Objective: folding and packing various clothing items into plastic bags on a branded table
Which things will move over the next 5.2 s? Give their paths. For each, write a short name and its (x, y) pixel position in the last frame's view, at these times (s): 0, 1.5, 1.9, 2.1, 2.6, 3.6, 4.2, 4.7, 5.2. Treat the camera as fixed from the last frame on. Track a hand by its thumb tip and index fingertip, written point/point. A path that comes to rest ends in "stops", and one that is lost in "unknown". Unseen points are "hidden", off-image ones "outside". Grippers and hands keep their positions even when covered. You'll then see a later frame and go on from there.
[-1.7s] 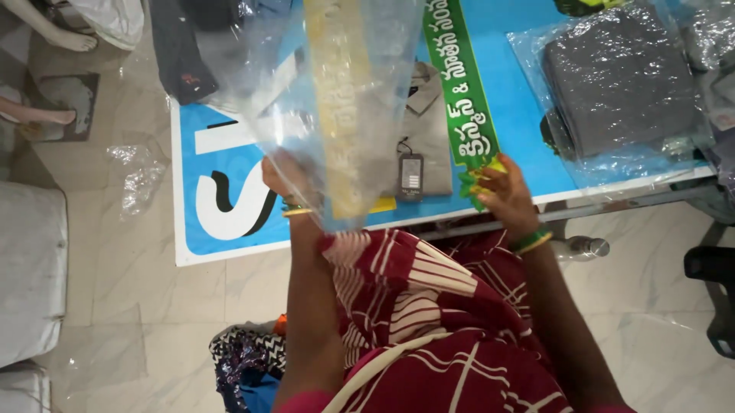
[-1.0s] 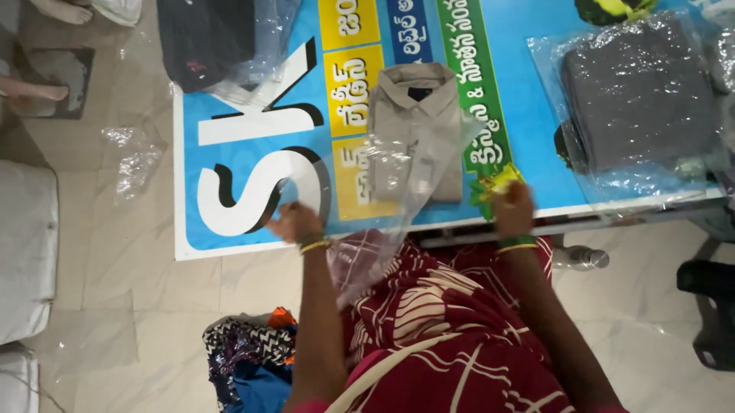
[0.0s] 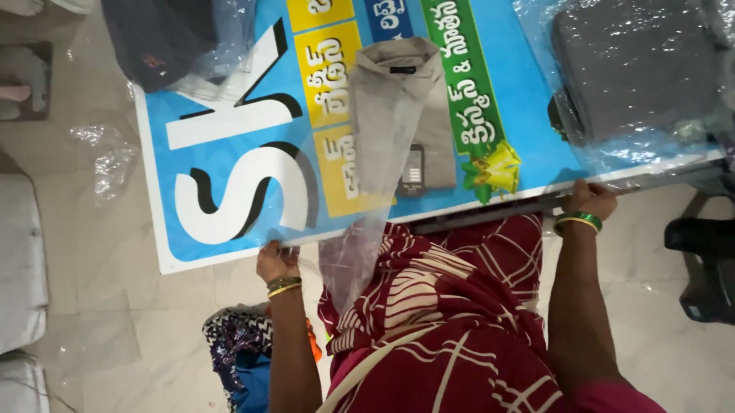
clear plastic bag: (358, 184) (363, 181) (279, 172) (271, 169) (258, 184) (256, 190) (256, 193) (261, 195) (275, 177)
beige folded shirt with tag: (404, 115) (404, 115) (404, 115) (404, 115) (404, 115) (362, 109) (353, 111) (360, 110) (454, 110)
left hand: (274, 240)/(273, 237) (270, 198)/(275, 200) (195, 229)/(201, 231) (199, 230)/(209, 236) (353, 164)/(316, 151) (376, 179)/(345, 154) (370, 181)/(342, 159) (347, 190)/(337, 170) (361, 167)/(347, 146)
right hand: (578, 179)/(585, 178) (441, 169)/(457, 150) (385, 173)/(385, 168) (367, 178)/(365, 179) (358, 206)/(358, 206) (381, 121)/(392, 98) (349, 150)/(382, 96) (362, 145)/(389, 98) (451, 126)/(457, 108)

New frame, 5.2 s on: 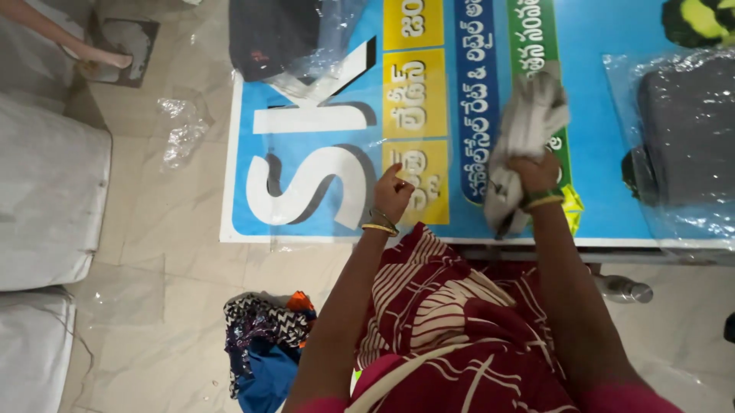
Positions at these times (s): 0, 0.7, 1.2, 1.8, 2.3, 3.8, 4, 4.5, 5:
clear plastic bag: (327, 178) (375, 144) (385, 125) (453, 152) (457, 170) (450, 164) (446, 163) (428, 179) (430, 180)
beige folded shirt with tag: (525, 149) (493, 205) (498, 194) (472, 170) (457, 138) (458, 145) (453, 145) (440, 159) (445, 166)
left hand: (410, 184)/(401, 162) (433, 174)/(436, 168) (442, 174)/(452, 164) (502, 203)/(517, 201) (485, 230)/(510, 223) (409, 216)/(378, 207) (398, 217)/(384, 215) (367, 211)/(357, 211) (367, 216)/(366, 218)
right hand: (508, 163)/(516, 146) (495, 231)/(505, 193) (492, 215)/(500, 190) (476, 193)/(476, 178) (453, 163)/(475, 122) (529, 169)/(547, 154) (506, 181)/(525, 163) (493, 203)/(505, 186) (454, 170)/(468, 141)

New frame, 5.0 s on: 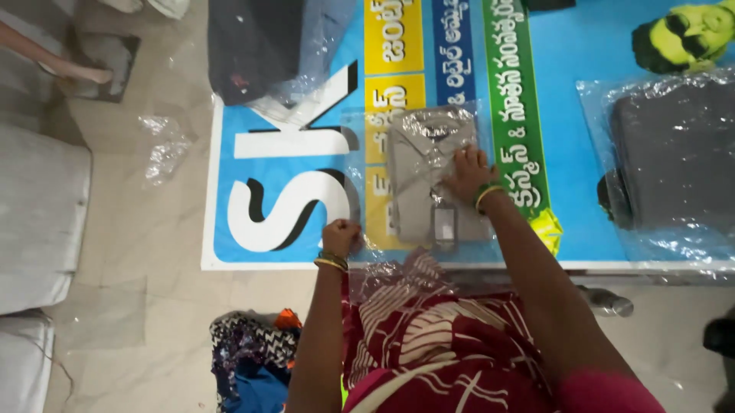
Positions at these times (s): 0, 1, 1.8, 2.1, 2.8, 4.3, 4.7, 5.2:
clear plastic bag: (419, 189) (339, 94) (268, 53) (283, 47) (257, 55) stops
beige folded shirt with tag: (434, 176) (357, 108) (301, 78) (309, 79) (284, 82) stops
blue printed banner: (488, 132) (488, 132) (488, 132) (488, 132) (488, 132) (488, 132) (488, 132) (477, 119)
left hand: (357, 225)/(356, 226) (273, 114)/(281, 106) (250, 60)/(212, 32) (320, 108)/(289, 77) (423, 202)/(411, 176) (336, 234)/(296, 235) (327, 260)/(319, 260) (318, 250)/(323, 253)
right hand: (443, 180)/(458, 151) (532, 183)/(535, 181) (517, 188)/(526, 188) (517, 188)/(527, 189) (663, 253)/(658, 254) (685, 297)/(658, 278) (575, 281)/(596, 273) (584, 265)/(595, 266)

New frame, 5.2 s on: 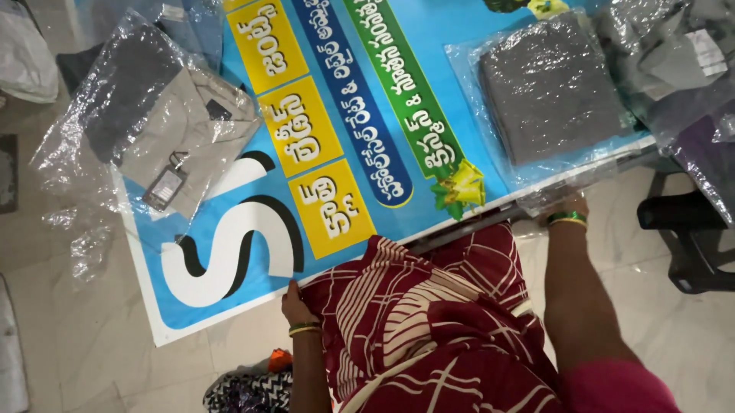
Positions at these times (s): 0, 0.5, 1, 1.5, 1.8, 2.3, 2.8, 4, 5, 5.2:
blue printed banner: (385, 103) (379, 104) (386, 100) (383, 90) (385, 95) (378, 96) (390, 113) (362, 114) stops
left hand: (290, 280)/(297, 281) (289, 275)/(294, 272) (295, 271)/(291, 278) (284, 269)/(289, 266) (279, 275)/(284, 272) (290, 284)/(301, 293) (292, 284)/(298, 291) (315, 273)/(283, 263) stops
right hand: (527, 195)/(538, 192) (536, 197)/(558, 179) (593, 173)/(588, 171) (564, 173)/(561, 177) (570, 171)/(552, 170) (569, 167)/(554, 170) (569, 175)/(563, 175) (580, 165)/(584, 170) (563, 144)/(557, 131) (526, 150)/(545, 141)

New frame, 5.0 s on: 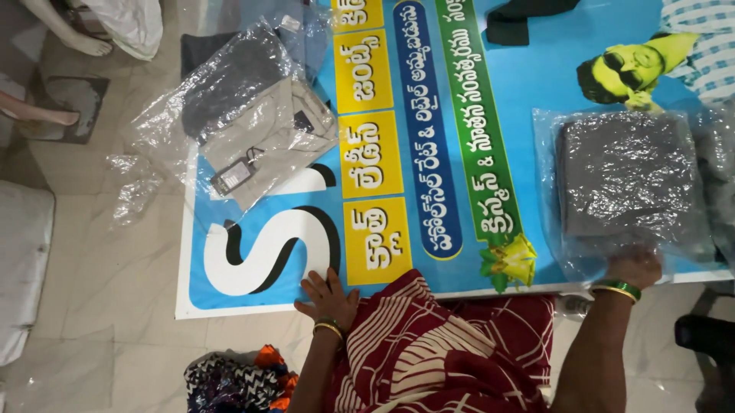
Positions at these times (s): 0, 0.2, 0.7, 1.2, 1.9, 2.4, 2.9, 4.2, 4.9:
grey folded garment in plastic: (628, 178) (628, 178) (628, 178) (628, 178) (632, 216) (625, 236) (616, 234) (603, 217) (653, 215)
clear plastic bag: (626, 197) (625, 201) (624, 195) (631, 203) (639, 239) (642, 262) (627, 268) (633, 272) (665, 293)
left hand: (356, 290)/(328, 269) (356, 292)/(329, 271) (355, 289)/(328, 268) (357, 288)/(329, 268) (391, 267)/(374, 247) (566, 231)/(541, 188) (537, 244)/(529, 215) (563, 238)/(539, 202) (604, 243)/(571, 216)
right hand: (645, 246)/(641, 231) (599, 239)/(621, 236) (678, 252)/(665, 244) (653, 266)/(648, 263) (687, 313)/(686, 305) outside/(716, 315) (657, 315)/(657, 301) (663, 276)/(652, 261) (666, 351)/(674, 334)

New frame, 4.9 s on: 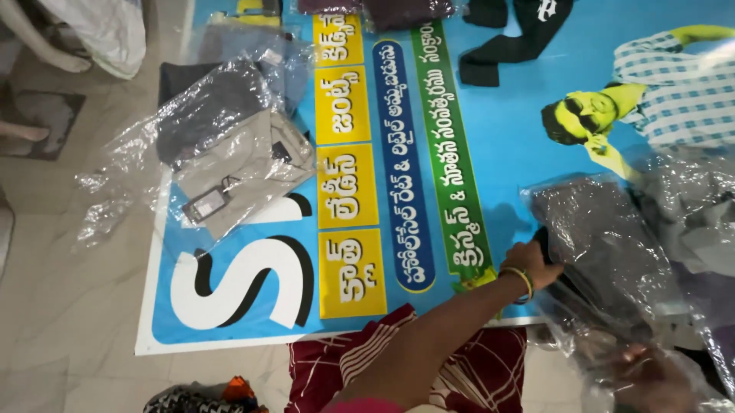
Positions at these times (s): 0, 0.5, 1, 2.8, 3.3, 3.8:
grey folded garment in plastic: (603, 241) (588, 241) stops
clear plastic bag: (620, 315) (549, 390) (492, 330) hidden hidden hidden
small dark cloth: (554, 266) (527, 342) (435, 287) hidden hidden (527, 377)
left hand: (564, 267)/(534, 242) (526, 340)/(524, 333) (416, 272)/(417, 257) unknown
right hand: (624, 372)/(629, 354) (638, 405)/(615, 388) (538, 307)/(518, 300) unknown

